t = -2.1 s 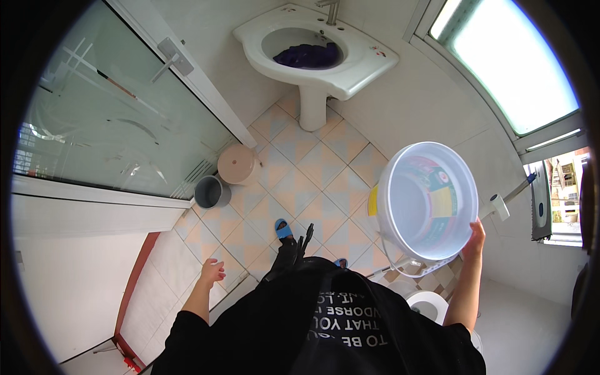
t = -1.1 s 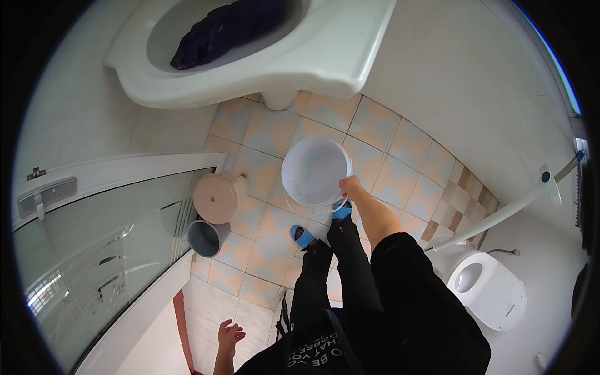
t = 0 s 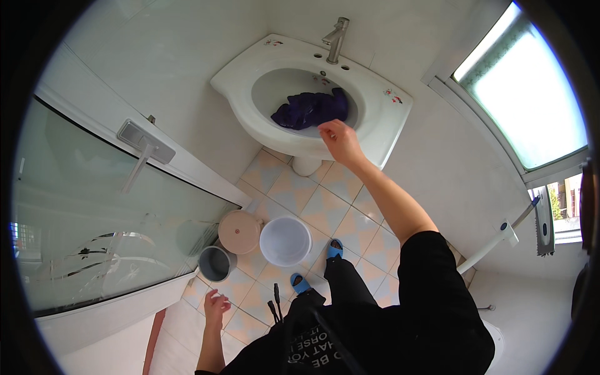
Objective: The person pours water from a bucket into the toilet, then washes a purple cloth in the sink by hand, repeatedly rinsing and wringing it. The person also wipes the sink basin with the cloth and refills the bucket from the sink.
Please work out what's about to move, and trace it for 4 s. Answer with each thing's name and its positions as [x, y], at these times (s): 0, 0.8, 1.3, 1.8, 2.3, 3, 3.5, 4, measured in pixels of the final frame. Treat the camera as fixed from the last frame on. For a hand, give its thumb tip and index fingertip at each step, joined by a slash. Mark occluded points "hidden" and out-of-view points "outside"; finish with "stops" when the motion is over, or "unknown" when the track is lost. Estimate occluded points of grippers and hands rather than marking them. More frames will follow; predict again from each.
purple cloth: [294, 112] [289, 113] [290, 91] [291, 105] [282, 84] [286, 60] [283, 114] [288, 87]
left hand: [222, 296]/[217, 290] [284, 106]/[280, 119] [276, 89]/[286, 88] [274, 94]/[282, 101] [260, 62]/[259, 63] [273, 23]/[275, 24] [274, 101]/[263, 108] [279, 84]/[289, 88]
right hand: [321, 133]/[319, 125] [297, 119]/[295, 110] [268, 110]/[269, 102] [297, 87]/[303, 93] [320, 99]/[319, 85] [298, 70]/[299, 57] [300, 116]/[295, 113] [273, 102]/[271, 97]

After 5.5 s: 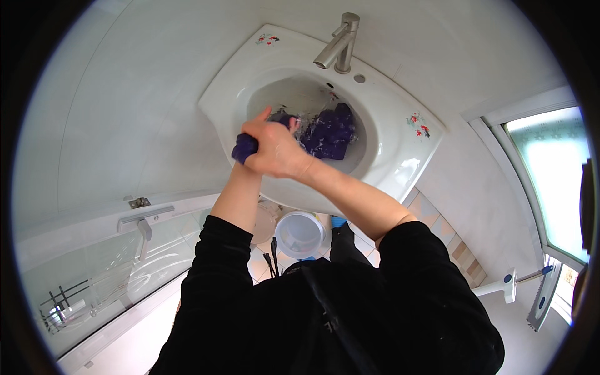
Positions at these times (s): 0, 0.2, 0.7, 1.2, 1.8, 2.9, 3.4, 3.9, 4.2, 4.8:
purple cloth: [249, 142] [275, 116] [288, 116] [288, 116] [249, 62] [261, 121] [279, 112] [285, 114] [257, 90] [275, 111]
left hand: [269, 107]/[288, 107] [263, 105]/[278, 104] [275, 103]/[273, 108] [283, 118]/[276, 103] [224, 37]/[223, 22] [260, 98]/[278, 102] [254, 106]/[259, 121] [270, 108]/[283, 119] [268, 103]/[277, 102] [247, 98]/[279, 91]
right hand: [251, 154]/[252, 144] [251, 146]/[255, 136] [300, 106]/[312, 97] [284, 109]/[289, 103] [247, 41]/[254, 33] [238, 151]/[246, 142] [288, 105]/[289, 96] [278, 103]/[263, 97] [258, 62]/[247, 50] [299, 75]/[287, 68]

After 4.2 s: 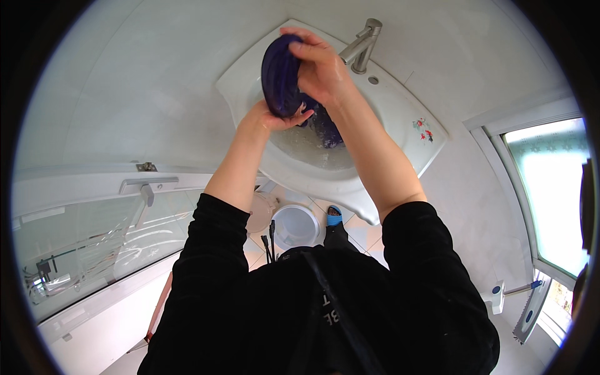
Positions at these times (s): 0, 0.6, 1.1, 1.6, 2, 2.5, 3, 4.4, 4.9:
purple cloth: [281, 75] [293, 98] [308, 107] [306, 113] [300, 113] [309, 94] [330, 114] [306, 112] [341, 118]
left hand: [286, 91]/[295, 91] [271, 81]/[301, 79] [317, 121]/[304, 121] [295, 108]/[276, 98] [289, 95]/[295, 103] [298, 78]/[296, 69] [342, 140]/[348, 135] [305, 94]/[309, 95] [346, 119]/[346, 116]
right hand: [292, 46]/[282, 35] [321, 68]/[309, 61] [298, 79]/[299, 76] [313, 91]/[319, 91] [286, 101]/[284, 95] [335, 78]/[333, 74] [304, 102]/[293, 106] [299, 106]/[297, 100] [318, 103]/[311, 102]

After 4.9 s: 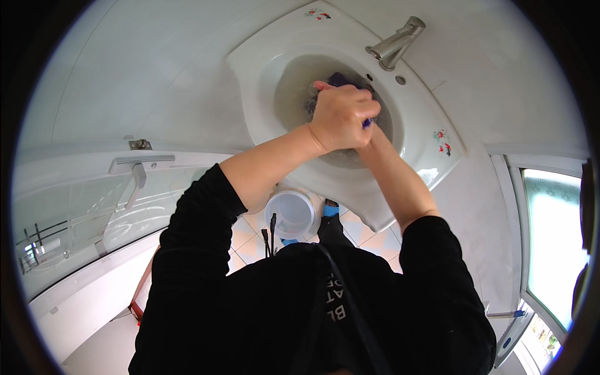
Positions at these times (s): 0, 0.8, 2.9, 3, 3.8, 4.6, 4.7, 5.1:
purple cloth: [362, 118] [372, 76] [294, 214] stops
purple cloth: [336, 82] [336, 82] [313, 106] [317, 107] [334, 121] [334, 114] [333, 110] [328, 108]
left hand: [366, 120]/[367, 117] [336, 126]/[337, 115] [309, 89]/[326, 94] [309, 91]/[322, 93] [326, 97]/[332, 103] [338, 90]/[336, 89] [335, 92]/[332, 88] [325, 88]/[324, 87]
right hand: [338, 96]/[330, 93] [351, 50]/[344, 45] [323, 123]/[317, 116] [321, 127]/[316, 123] [350, 105]/[350, 109] [393, 108]/[416, 89] [383, 93]/[402, 70] [395, 109]/[413, 87]

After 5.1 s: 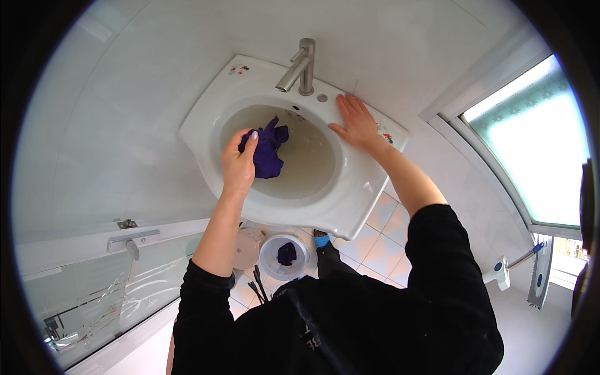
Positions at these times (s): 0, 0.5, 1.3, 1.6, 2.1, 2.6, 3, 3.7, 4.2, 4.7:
purple cloth: [267, 149] [275, 155] [273, 153] [278, 161] [274, 127] [281, 113] [274, 132] [259, 112] [277, 151] [279, 150]
left hand: [256, 133]/[256, 133] [259, 136]/[260, 133] [242, 152]/[242, 147] [261, 174]/[259, 158] [267, 133]/[260, 112] [241, 114]/[243, 104] [230, 106]/[227, 99] [218, 141]/[210, 130] [234, 149]/[234, 137] [251, 155]/[244, 148]
right hand: [331, 124]/[340, 97] [354, 148]/[376, 128] [286, 148]/[289, 138] [297, 153]/[294, 146] [247, 95]/[246, 90] [263, 47]/[259, 51] [326, 139]/[331, 129] [266, 64]/[263, 59] [311, 136]/[311, 128] [292, 164]/[285, 154]

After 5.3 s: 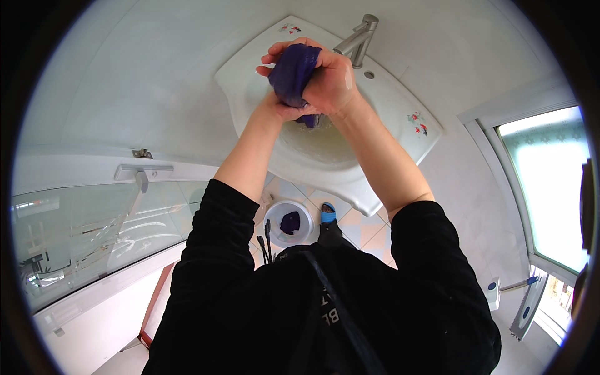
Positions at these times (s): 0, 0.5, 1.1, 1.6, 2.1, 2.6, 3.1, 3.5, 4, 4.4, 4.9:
purple cloth: [293, 73] [308, 93] [315, 104] [310, 114] [303, 105] [333, 106] [319, 125] [321, 100] [317, 121] [302, 111] [321, 92]
left hand: [298, 73]/[316, 72] [280, 71]/[295, 78] [323, 105]/[320, 109] [311, 128]/[308, 117] [304, 87]/[320, 104] [338, 107]/[343, 96] [345, 152]/[346, 150] [328, 135]/[341, 130] [309, 106]/[296, 99] [295, 88]/[308, 100] [304, 79]/[311, 77]
right hand: [312, 60]/[290, 49] [343, 93]/[332, 87] [313, 71]/[314, 74] [298, 92]/[299, 85] [297, 142]/[285, 142] [319, 87]/[305, 87] [307, 126]/[304, 128] [312, 89]/[312, 88] [328, 101]/[331, 103] [295, 105]/[294, 99] [342, 78]/[345, 70]

